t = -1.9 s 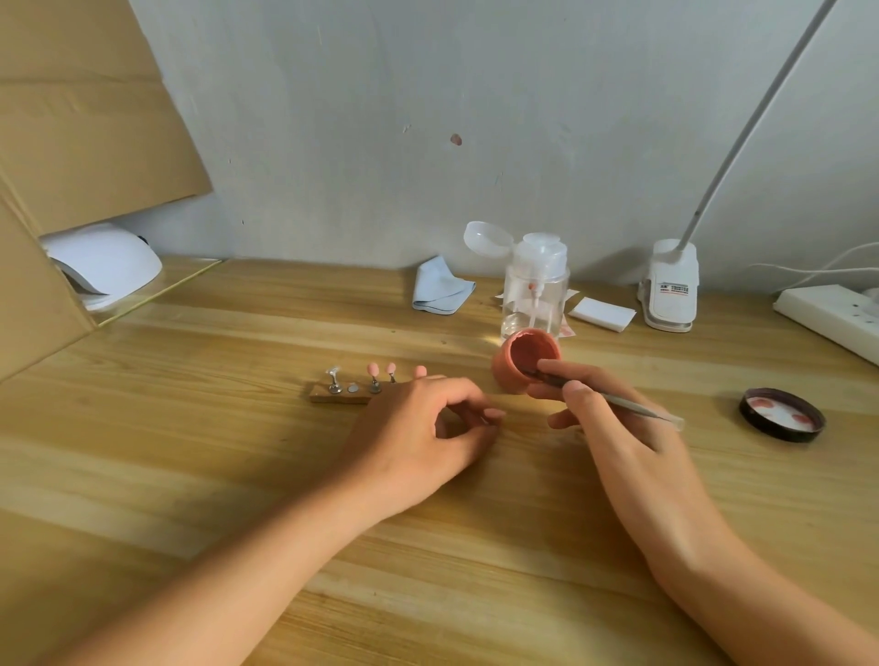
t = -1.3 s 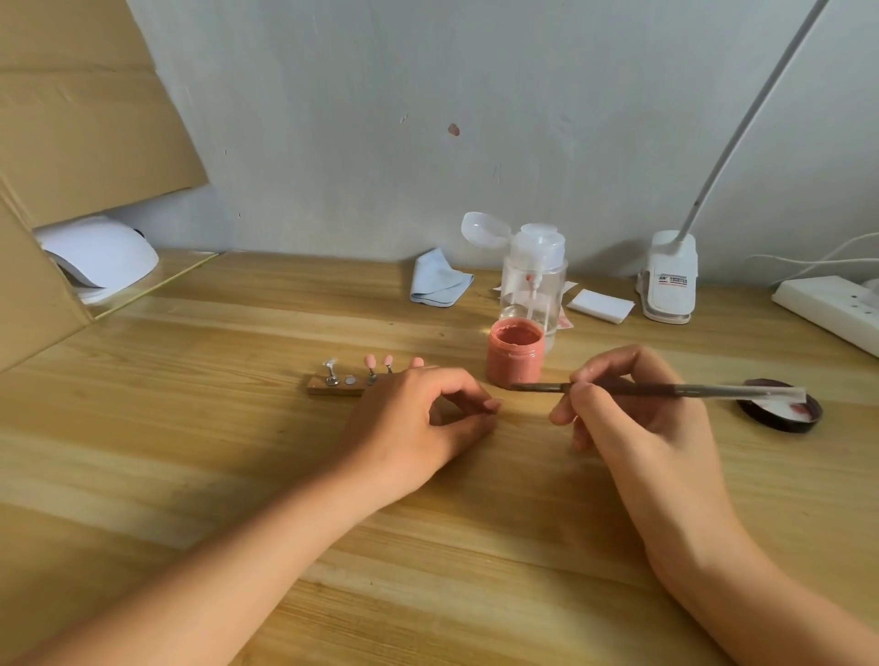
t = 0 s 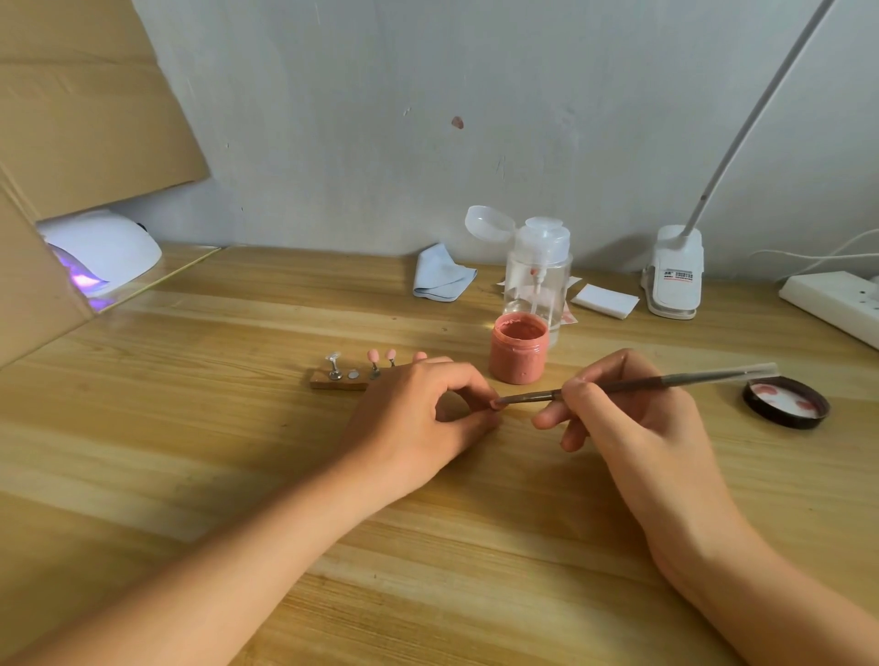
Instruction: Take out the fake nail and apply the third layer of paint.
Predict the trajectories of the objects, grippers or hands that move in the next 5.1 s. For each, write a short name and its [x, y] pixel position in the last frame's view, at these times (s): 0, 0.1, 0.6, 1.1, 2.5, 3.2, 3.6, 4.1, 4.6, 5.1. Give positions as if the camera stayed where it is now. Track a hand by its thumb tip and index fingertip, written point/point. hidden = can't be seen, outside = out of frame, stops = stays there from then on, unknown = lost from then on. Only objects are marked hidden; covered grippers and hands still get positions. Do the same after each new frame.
thin nail brush: [639, 383] [646, 383] [648, 383] [649, 382] [657, 382] [627, 386] [620, 392] [658, 418] [635, 434] [646, 435]
pink gel polish jar: [519, 349] [519, 349] [519, 349] [519, 349] [519, 349] [519, 349] [540, 347] [532, 350] stops
left hand: [501, 417]/[505, 410] [501, 417]/[505, 412] [503, 417]/[505, 412] [503, 416]/[505, 412] [503, 415]/[501, 411] [502, 413]/[505, 410] [501, 405]/[508, 400] [491, 398]/[512, 398] stops
right hand: [564, 382]/[570, 391] [568, 380]/[573, 388] [573, 383]/[573, 389] [574, 383]/[571, 385] [577, 376]/[581, 382] [591, 365]/[556, 349] [576, 365]/[547, 353] [578, 361]/[571, 371] [544, 406]/[550, 413] [540, 396]/[554, 410]

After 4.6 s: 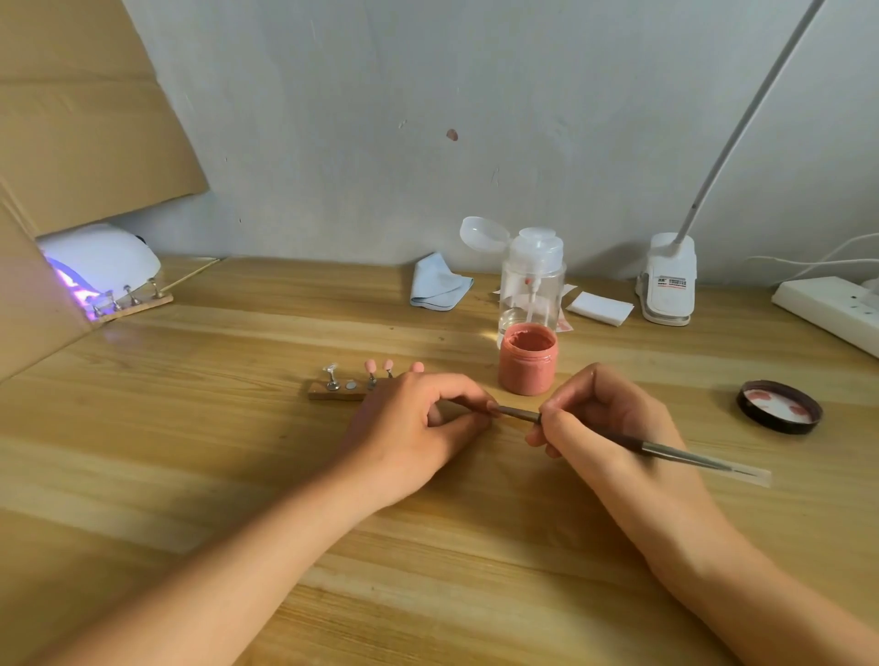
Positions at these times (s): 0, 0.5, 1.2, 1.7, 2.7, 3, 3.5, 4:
thin nail brush: [629, 442] [639, 443] [640, 443] [679, 433] [657, 426] [625, 379] [614, 381] [618, 394]
fake nail on metal stand: [492, 409] [492, 409] [492, 406] [337, 310] [352, 374] stops
fake nail on metal stand: [331, 376] [331, 376] [331, 376] [331, 376] [329, 372] [322, 371] [434, 348] [495, 417]
left hand: [486, 406]/[501, 408] [487, 406]/[502, 408] [485, 410]/[503, 412] [344, 311]/[346, 302] [337, 390]/[339, 378] [334, 389]/[333, 377] [441, 364]/[434, 356] [495, 430]/[499, 425]
right hand: [539, 416]/[545, 422] [534, 406]/[549, 419] [542, 405]/[551, 418] [585, 394]/[581, 413] [573, 378]/[578, 392] [591, 352]/[572, 332] [595, 372]/[585, 373] [587, 381]/[578, 378]

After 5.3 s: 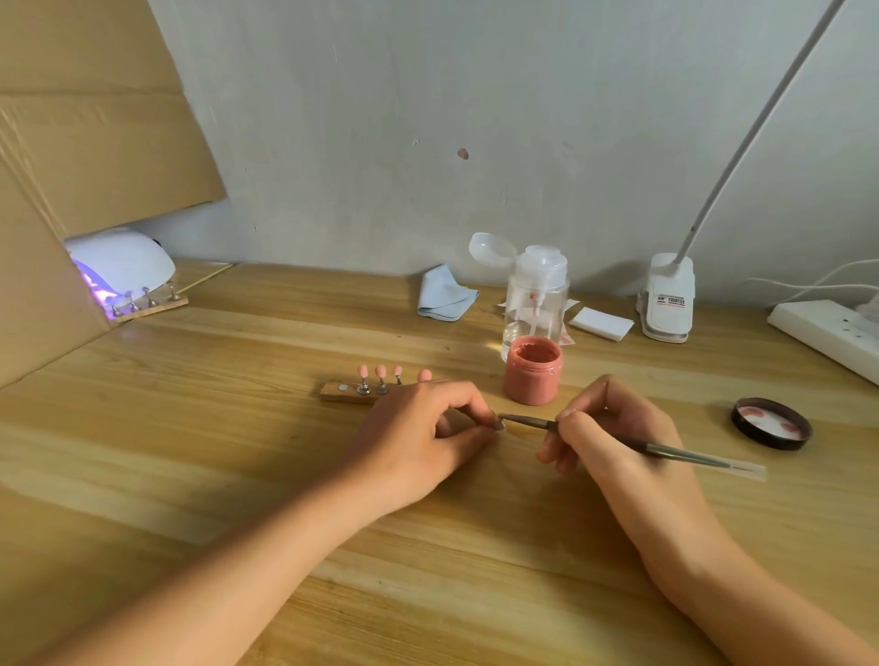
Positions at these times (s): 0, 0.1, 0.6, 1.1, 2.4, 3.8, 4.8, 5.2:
right hand: [550, 421]/[559, 432] [551, 424]/[559, 433] [547, 427]/[557, 433] [557, 422]/[558, 433] [558, 422]/[558, 437] [555, 433]/[553, 432] [565, 432]/[567, 435] [547, 415]/[560, 430]

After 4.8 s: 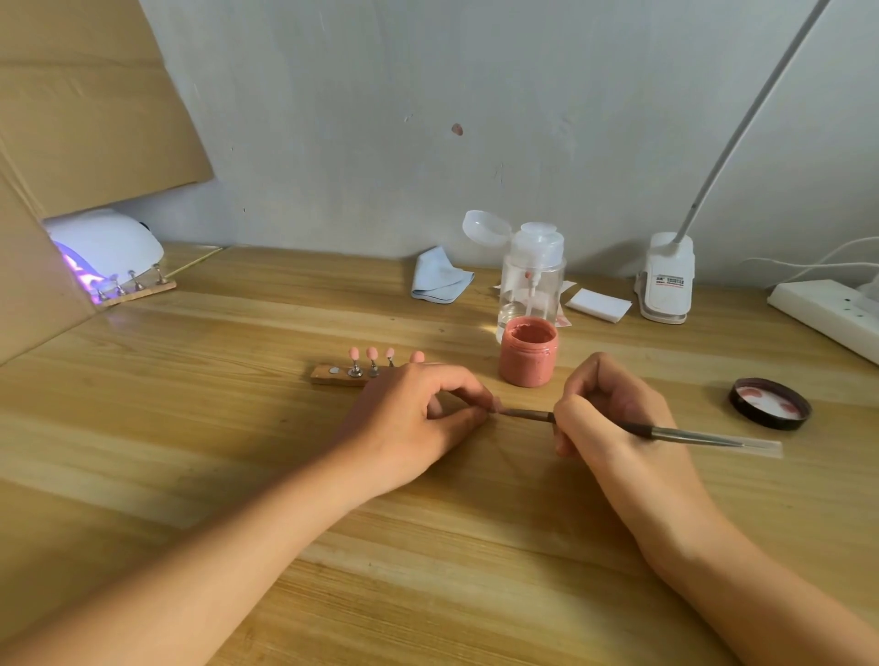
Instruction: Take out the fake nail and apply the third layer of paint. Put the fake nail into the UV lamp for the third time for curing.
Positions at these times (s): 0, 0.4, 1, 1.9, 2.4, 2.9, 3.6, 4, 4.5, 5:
thin nail brush: [639, 430] [632, 427] [643, 425] [674, 417] [657, 422] [635, 417] [718, 457] outside [769, 369] [600, 332]
wooden holder with pink fake nails: [367, 376] [367, 376] [367, 376] [367, 376] [367, 376] [368, 380] [555, 407] [736, 461] [841, 472] [841, 472]
fake nail on metal stand: [354, 361] [354, 361] [354, 361] [354, 361] [354, 361] [351, 364] [522, 403] [690, 442] [713, 438] [737, 433]
fake nail on metal stand: [494, 406] [494, 407] [489, 402] [475, 374] [330, 346] [331, 366] [486, 400] [658, 438] [678, 435] [701, 431]
left hand: [485, 408]/[503, 405] [489, 408]/[504, 405] [481, 404]/[492, 403] [473, 387]/[480, 385] [327, 355]/[335, 347] [340, 392]/[339, 366] [492, 426]/[493, 392] [674, 464]/[673, 445] [732, 397]/[717, 400] [600, 372]/[624, 398]
right hand: [559, 413]/[562, 416] [541, 395]/[555, 411] [564, 409]/[565, 420] [591, 383]/[599, 404] [578, 392]/[583, 409] [580, 365]/[573, 365] [619, 458]/[633, 405] outside [793, 428]/[758, 291] outside

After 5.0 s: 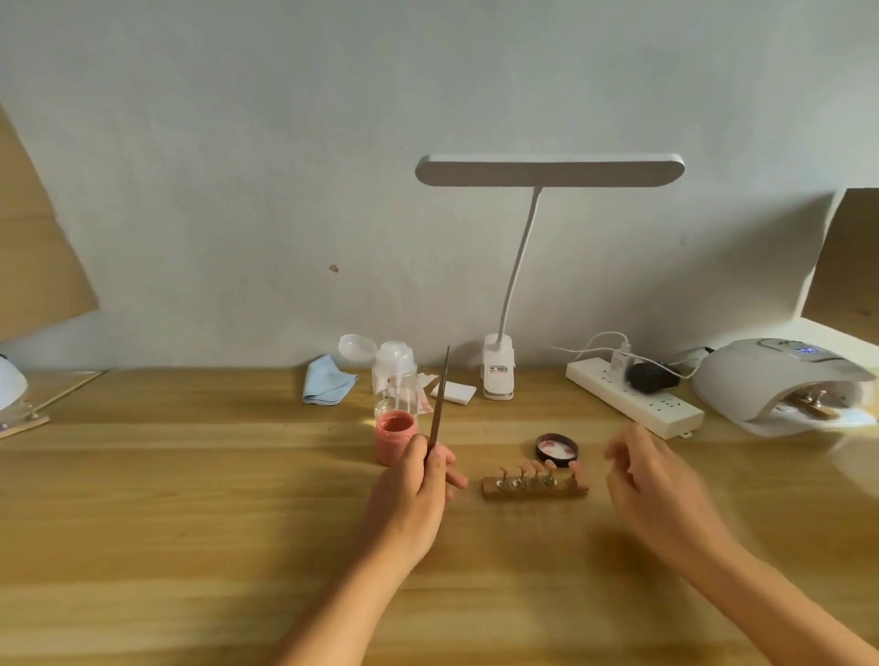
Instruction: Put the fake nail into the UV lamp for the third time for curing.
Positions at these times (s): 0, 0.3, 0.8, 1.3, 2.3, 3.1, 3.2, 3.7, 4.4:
thin nail brush: [435, 419] [446, 429] [474, 420] [641, 397] [660, 403] [657, 403] [657, 401] [658, 403] [661, 410]
wooden holder with pink fake nails: [534, 486] [536, 487] [777, 509] [866, 418] [813, 405] [794, 408] stops
fake nail on metal stand: [522, 475] [520, 476] [742, 496] hidden hidden hidden hidden hidden hidden
fake nail on metal stand: [503, 478] [499, 477] [717, 487] hidden hidden hidden hidden hidden hidden
wooden holder with fake nails: [816, 408] [816, 408] [816, 408] [816, 408] [816, 408] [816, 408] [816, 408] [827, 407] outside
left hand: [439, 447]/[455, 463] [448, 454]/[462, 475] [474, 447]/[493, 465] [648, 411]/[670, 431] [667, 410]/[692, 433] [663, 412]/[689, 433] [663, 413]/[691, 433] [664, 413]/[687, 434] [664, 420]/[686, 440]
right hand: [614, 468]/[610, 452] [568, 497]/[562, 473] [822, 563]/[808, 531] [864, 443]/[867, 458] [811, 416]/[816, 408] [803, 345]/[774, 349] [842, 346]/[819, 324] [830, 421]/[828, 419] outside

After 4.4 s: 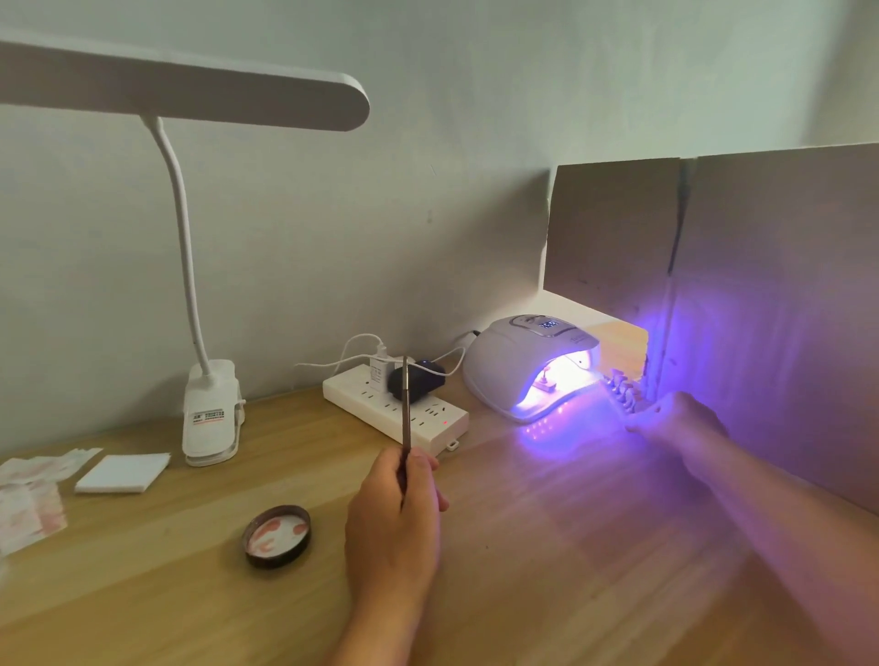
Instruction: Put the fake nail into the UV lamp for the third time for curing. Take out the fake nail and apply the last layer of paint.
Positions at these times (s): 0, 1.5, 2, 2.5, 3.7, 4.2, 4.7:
thin nail brush: [407, 437] [382, 453] outside hidden hidden outside outside
left hand: [411, 449]/[438, 470] [386, 489]/[382, 497] unknown
right hand: [629, 422]/[651, 424] [404, 488]/[372, 432] outside/[4, 652] unknown

